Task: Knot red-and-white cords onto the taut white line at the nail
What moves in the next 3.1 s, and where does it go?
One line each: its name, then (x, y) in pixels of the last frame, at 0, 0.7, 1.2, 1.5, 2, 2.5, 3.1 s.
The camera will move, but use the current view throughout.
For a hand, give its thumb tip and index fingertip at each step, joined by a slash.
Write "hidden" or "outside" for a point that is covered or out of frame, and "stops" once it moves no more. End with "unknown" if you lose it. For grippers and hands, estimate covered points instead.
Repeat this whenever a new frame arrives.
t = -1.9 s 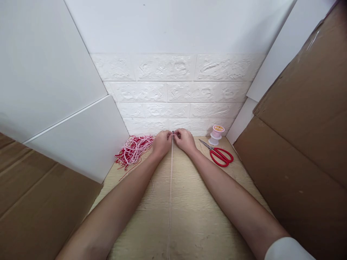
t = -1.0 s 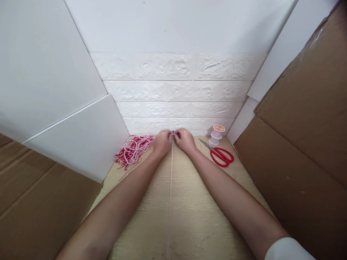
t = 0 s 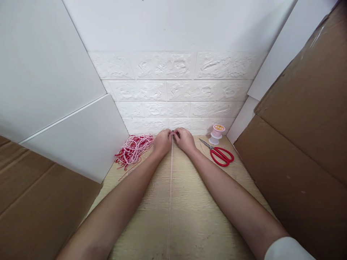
thin pale pink cord: (172, 134) (172, 133) (173, 135) (174, 135) (174, 139) (178, 145) (181, 137)
left hand: (171, 134)/(172, 135) (171, 134)/(172, 135) (171, 135)/(172, 136) (170, 136)/(170, 135) (174, 141)/(168, 146) (177, 137)/(176, 143) (174, 134)/(168, 142)
right hand: (175, 134)/(174, 135) (175, 134)/(174, 135) (178, 136)/(175, 134) (181, 136)/(179, 132) (174, 134)/(177, 141) (176, 143)/(177, 145) (187, 142)/(189, 143)

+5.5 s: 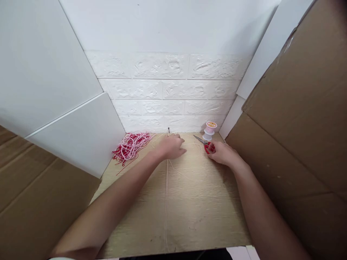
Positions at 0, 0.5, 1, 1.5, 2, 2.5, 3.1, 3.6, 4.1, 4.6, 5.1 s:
thin pale pink cord: (187, 149) (190, 154) (192, 157) (194, 150) (197, 151) (201, 151) (189, 121) (180, 116) (185, 136) (194, 144) (194, 146)
left hand: (185, 149)/(182, 144) (188, 163)/(189, 160) (187, 165)/(185, 166) (189, 157)/(186, 158) (207, 166)/(213, 151) (200, 143)/(207, 140) (184, 118)/(191, 114) (176, 112)/(181, 109) (186, 118)/(193, 125) (198, 140)/(203, 148) (196, 139)/(197, 146)
right hand: (210, 156)/(211, 152) (209, 152)/(208, 150) (200, 150)/(202, 149) (201, 143)/(202, 145) (201, 136)/(203, 135) (212, 132)/(214, 131) (218, 130)/(219, 134) (178, 169)/(185, 186) (198, 141)/(196, 146) (197, 118)/(192, 120) (194, 131)/(193, 130)

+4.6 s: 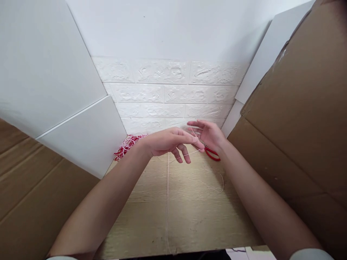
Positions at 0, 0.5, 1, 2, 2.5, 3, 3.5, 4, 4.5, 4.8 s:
thin pale pink cord: (195, 146) (195, 148) (194, 150) (180, 171) (174, 169) (172, 166) (171, 166) (166, 159) (160, 152) (158, 161)
left hand: (200, 142)/(205, 149) (197, 141)/(199, 148) (198, 149)/(199, 156) (164, 162)/(164, 160) (166, 167)/(164, 165) (164, 158)/(164, 158) (167, 164)/(168, 163) (163, 148)/(161, 148) (142, 133)/(141, 132) (134, 138)/(134, 154)
right hand: (198, 121)/(193, 123) (195, 133)/(194, 132) (197, 140)/(198, 137) (192, 175)/(192, 172) (184, 171)/(185, 173) (180, 168)/(181, 171) (177, 167)/(178, 169) stops

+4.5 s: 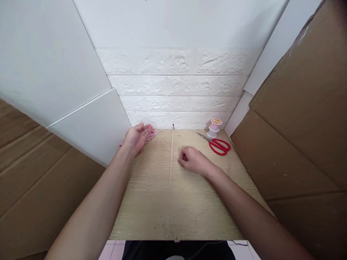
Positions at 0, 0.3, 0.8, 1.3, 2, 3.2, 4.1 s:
thin pale pink cord: (163, 144) (161, 153) (172, 156) (160, 145) (169, 153) (158, 143) (172, 156)
left hand: (145, 126)/(144, 124) (136, 129)/(136, 145) (171, 157)/(170, 156) (159, 138)/(155, 141) (170, 153)/(166, 154) (151, 134)/(148, 137) (167, 159)/(156, 160)
right hand: (182, 160)/(183, 162) (181, 159)/(182, 160) (179, 158)/(180, 159) (179, 158)/(180, 159) (178, 158)/(180, 159) (179, 157)/(181, 159) (185, 153)/(184, 151)

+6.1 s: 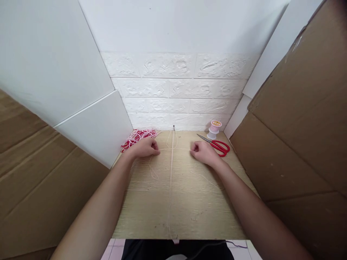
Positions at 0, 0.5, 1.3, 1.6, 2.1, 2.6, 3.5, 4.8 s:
thin pale pink cord: (173, 149) (173, 147) (173, 148) (173, 148) (173, 146) (174, 143) (173, 140) (173, 129)
left hand: (158, 154)/(156, 152) (168, 149)/(166, 144) (168, 149)/(169, 151) (170, 149)/(170, 151) (168, 147)/(167, 149) (164, 144)/(163, 146) (170, 140)/(170, 134) (169, 132)/(171, 130)
right hand: (193, 152)/(194, 153) (179, 149)/(179, 140) (181, 149)/(182, 151) (180, 149)/(181, 150) (182, 148)/(183, 149) (187, 144)/(187, 146) (177, 141)/(178, 129) (177, 129)/(174, 131)

